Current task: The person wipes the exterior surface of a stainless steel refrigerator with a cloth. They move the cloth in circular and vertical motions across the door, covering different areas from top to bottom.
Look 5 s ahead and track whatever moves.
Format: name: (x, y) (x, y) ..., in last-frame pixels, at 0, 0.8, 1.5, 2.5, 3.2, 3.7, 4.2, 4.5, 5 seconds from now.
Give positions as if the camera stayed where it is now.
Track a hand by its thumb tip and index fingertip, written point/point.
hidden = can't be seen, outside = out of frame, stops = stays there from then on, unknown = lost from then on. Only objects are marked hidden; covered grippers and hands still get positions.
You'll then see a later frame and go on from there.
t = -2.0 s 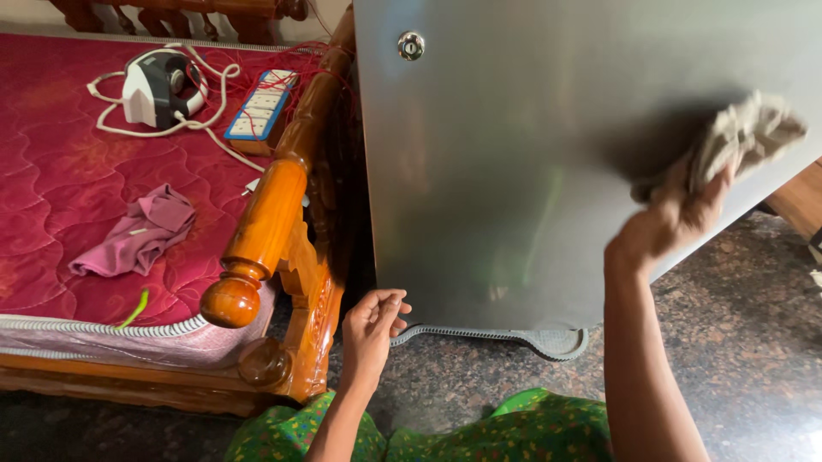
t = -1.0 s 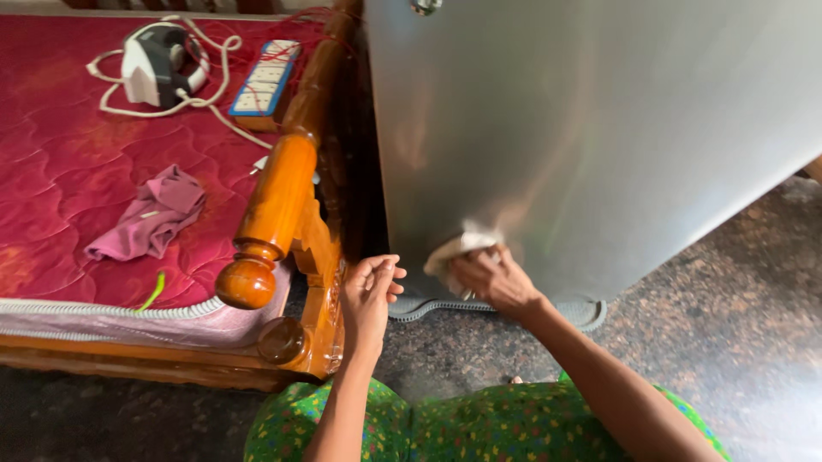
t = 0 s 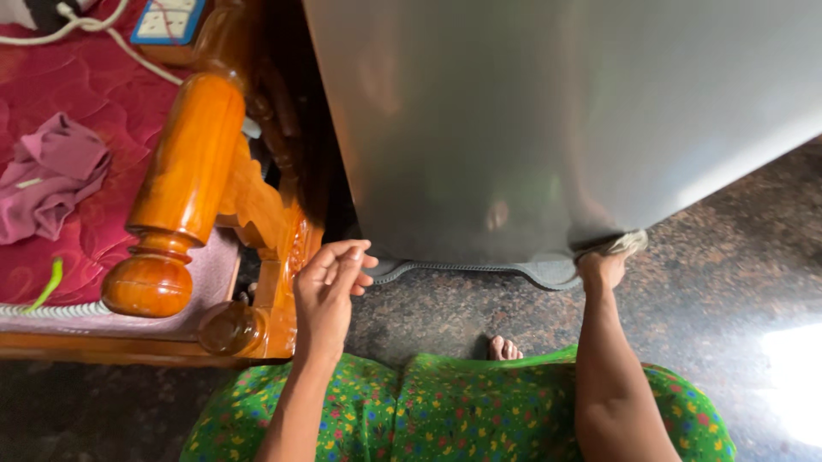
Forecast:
beige cleaning cloth: (622, 244) (594, 243) (568, 242) (678, 159) (512, 130) (723, 177) (593, 99) (497, 125) (445, 137)
left hand: (356, 252)/(367, 247) (365, 259)/(374, 254) (344, 245)/(354, 239) (373, 254)/(381, 251) (371, 255)/(377, 251) (373, 255)/(380, 253) (395, 257)/(380, 271) (390, 263)/(391, 275) (392, 276)/(395, 279)
right hand: (591, 248)/(627, 244) (360, 280)/(358, 281) (577, 233)/(581, 224) (617, 191)/(655, 160) (542, 158)/(535, 122) (676, 188)/(699, 171) (571, 156)/(599, 99) (503, 168)/(499, 126) (480, 162)/(449, 136)

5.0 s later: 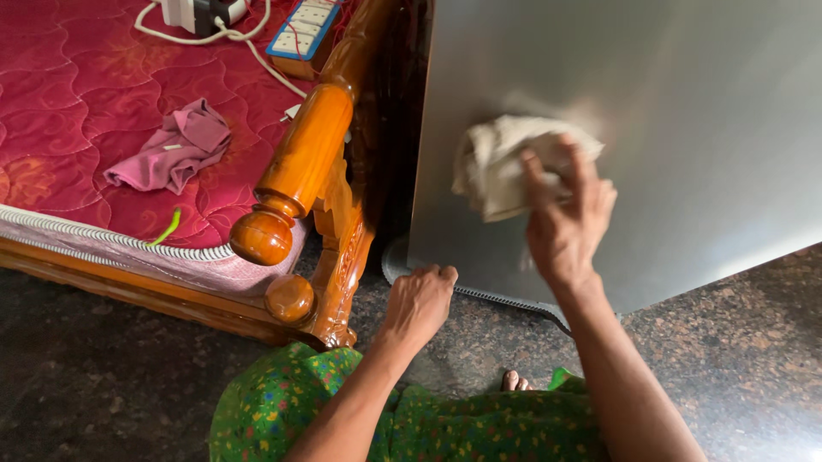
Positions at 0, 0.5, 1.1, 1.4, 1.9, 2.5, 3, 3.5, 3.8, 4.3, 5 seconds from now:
beige cleaning cloth: (516, 162) (458, 237) (497, 207) (487, 231) (510, 211) (538, 180) (498, 235) (548, 198) (483, 218) (423, 225) (596, 197)
left hand: (438, 281)/(441, 284) (443, 306)/(440, 294) (478, 320)/(469, 331) (496, 326)/(483, 332) (451, 338)/(453, 343) (473, 311)/(468, 320) (487, 308)/(477, 308) (442, 313)/(443, 322) (478, 301)/(470, 302) (463, 296)/(458, 302) (460, 282)/(455, 282)
right hand: (542, 189)/(520, 161) (487, 248)/(464, 226) (527, 219)/(500, 198) (522, 233)/(493, 214) (537, 220)/(514, 195) (555, 198)/(545, 171) (522, 248)/(507, 227) (574, 211)/(559, 190) (519, 229)/(490, 202) (455, 238)/(435, 217) (620, 205)/(604, 194)

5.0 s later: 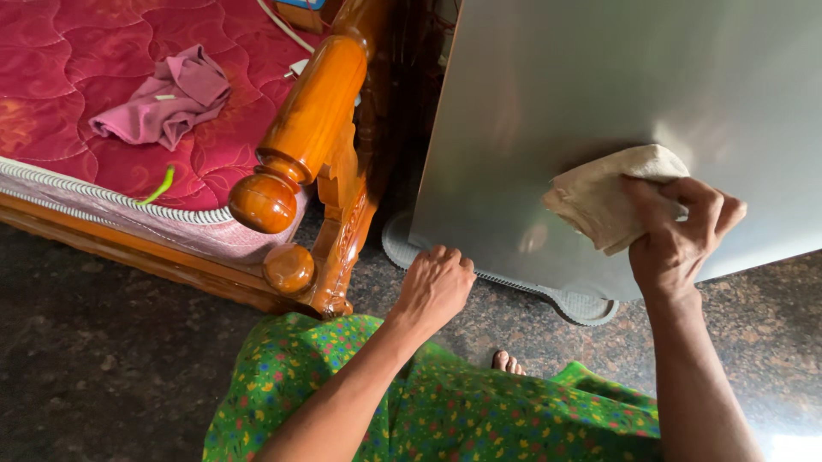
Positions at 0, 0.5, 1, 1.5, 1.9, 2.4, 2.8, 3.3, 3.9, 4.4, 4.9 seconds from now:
beige cleaning cloth: (613, 193) (585, 200) (586, 201) (584, 201) (584, 201) (584, 201) (581, 199) (565, 196) (661, 193) (564, 204) (539, 203)
left hand: (464, 271)/(458, 271) (485, 304)/(475, 317) (460, 311)/(454, 322) (466, 303)/(461, 314) (502, 310)/(493, 315) (472, 300)/(469, 316) (476, 305)/(470, 321) (480, 307)/(476, 320) (474, 315)/(467, 328) (474, 317)/(469, 327) (492, 327)/(482, 338)
right hand: (636, 202)/(622, 189) (629, 226)/(607, 194) (629, 224)/(607, 191) (626, 224)/(604, 192) (626, 224)/(605, 192) (625, 221)/(604, 188) (623, 222)/(603, 190) (607, 207)/(598, 181) (654, 199)/(695, 196) (572, 219)/(594, 195) (555, 225)/(567, 185)

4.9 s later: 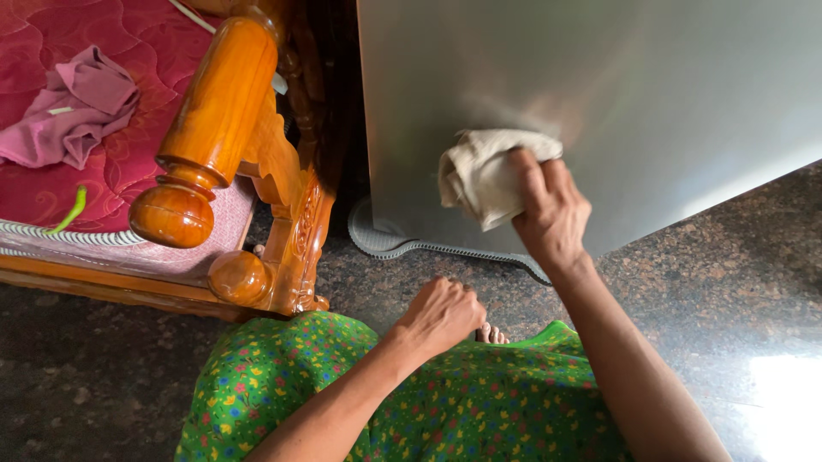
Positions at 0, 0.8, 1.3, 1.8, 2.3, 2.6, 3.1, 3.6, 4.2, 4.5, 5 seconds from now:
beige cleaning cloth: (493, 173) (553, 144) (779, 172) (495, 159) (422, 206) (431, 212) (432, 213) (371, 204) (485, 16) (514, 115) (586, 113)
left hand: (466, 306)/(457, 318) (456, 294)/(449, 312) (450, 292)/(446, 304) (445, 292)/(442, 305) (417, 254)/(414, 265) (420, 248)/(413, 248) (435, 256)/(437, 202) (359, 201)/(346, 192) (472, 54)/(492, 27) (526, 158)/(549, 140) (593, 165)/(636, 142)
right hand: (514, 194)/(518, 151) (572, 152)/(589, 121) (728, 187)/(791, 172) (512, 190)/(505, 155) (443, 225)/(418, 194) (461, 221)/(451, 200) (459, 236)/(447, 210) (452, 219)/(478, 234) (452, 246)/(470, 259) (460, 251)/(475, 262) (459, 252)/(480, 263)

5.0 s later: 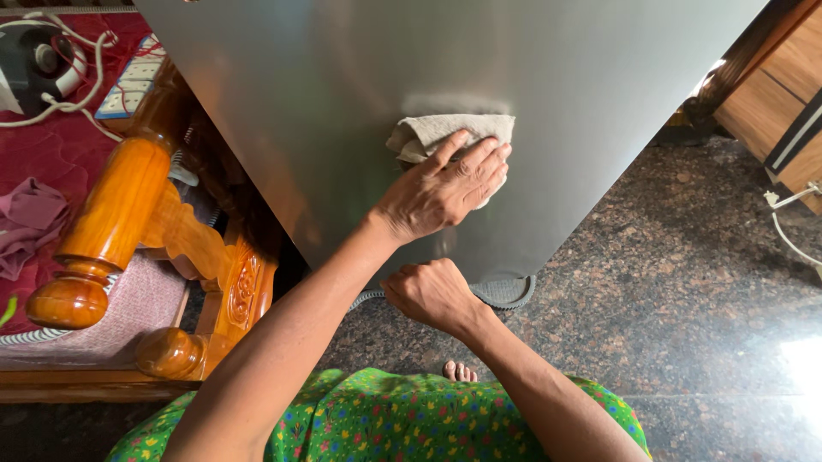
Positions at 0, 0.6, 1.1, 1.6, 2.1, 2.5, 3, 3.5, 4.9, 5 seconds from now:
beige cleaning cloth: (456, 148) (462, 147) (513, 114) (548, 114) (512, 190) (399, 220) (460, 145) (342, 173) (306, 226) (311, 227)
left hand: (477, 188)/(503, 163) (476, 175)/(512, 156) (517, 137)/(572, 134) (553, 132)/(600, 131) (503, 220)/(531, 214) (393, 246)/(425, 240) (467, 169)/(501, 164) (365, 190)/(368, 163) (297, 231)/(290, 217) (292, 230)/(300, 220)
right hand: (388, 285)/(410, 292) (417, 278)/(426, 282) (414, 261)/(432, 260) (421, 272)/(432, 276) (422, 276)/(433, 279) (409, 296)/(422, 300) (385, 335)/(394, 326) (388, 315)/(400, 315) (331, 273)/(327, 225) (316, 274)/(319, 210)

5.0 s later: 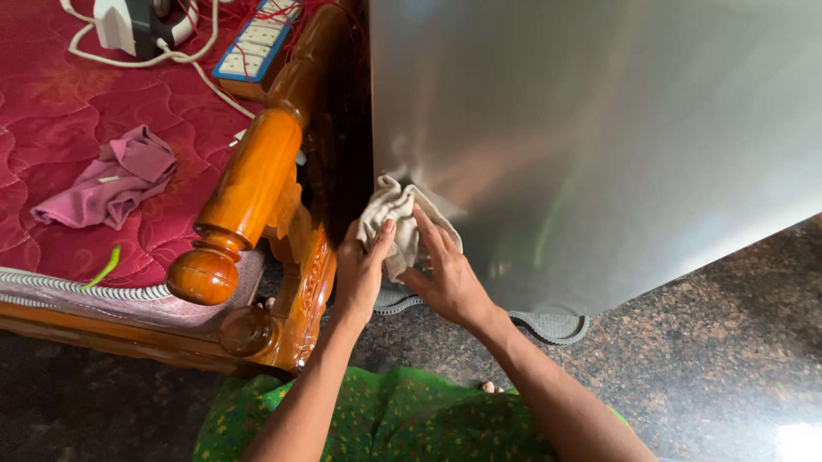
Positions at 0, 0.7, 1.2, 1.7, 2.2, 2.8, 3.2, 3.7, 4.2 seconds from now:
beige cleaning cloth: (405, 225) (454, 218) (693, 179) (515, 204) (690, 213) (620, 206) (460, 216) (562, 176) (746, 209)
left hand: (387, 224)/(389, 214) (474, 321)/(462, 237) (427, 276)/(424, 220) (420, 268)/(424, 216) (416, 272)/(425, 220) (425, 276)/(435, 225) (425, 276)/(425, 227) (417, 270)/(417, 216) (421, 276)/(416, 218)
right hand: (402, 273)/(420, 210) (478, 248)/(467, 207) (627, 219)/(656, 193) (494, 243)/(474, 229) (656, 237)/(646, 221) (581, 237)/(566, 218) (452, 263)/(432, 250) (541, 211)/(530, 183) (675, 228)/(754, 229)

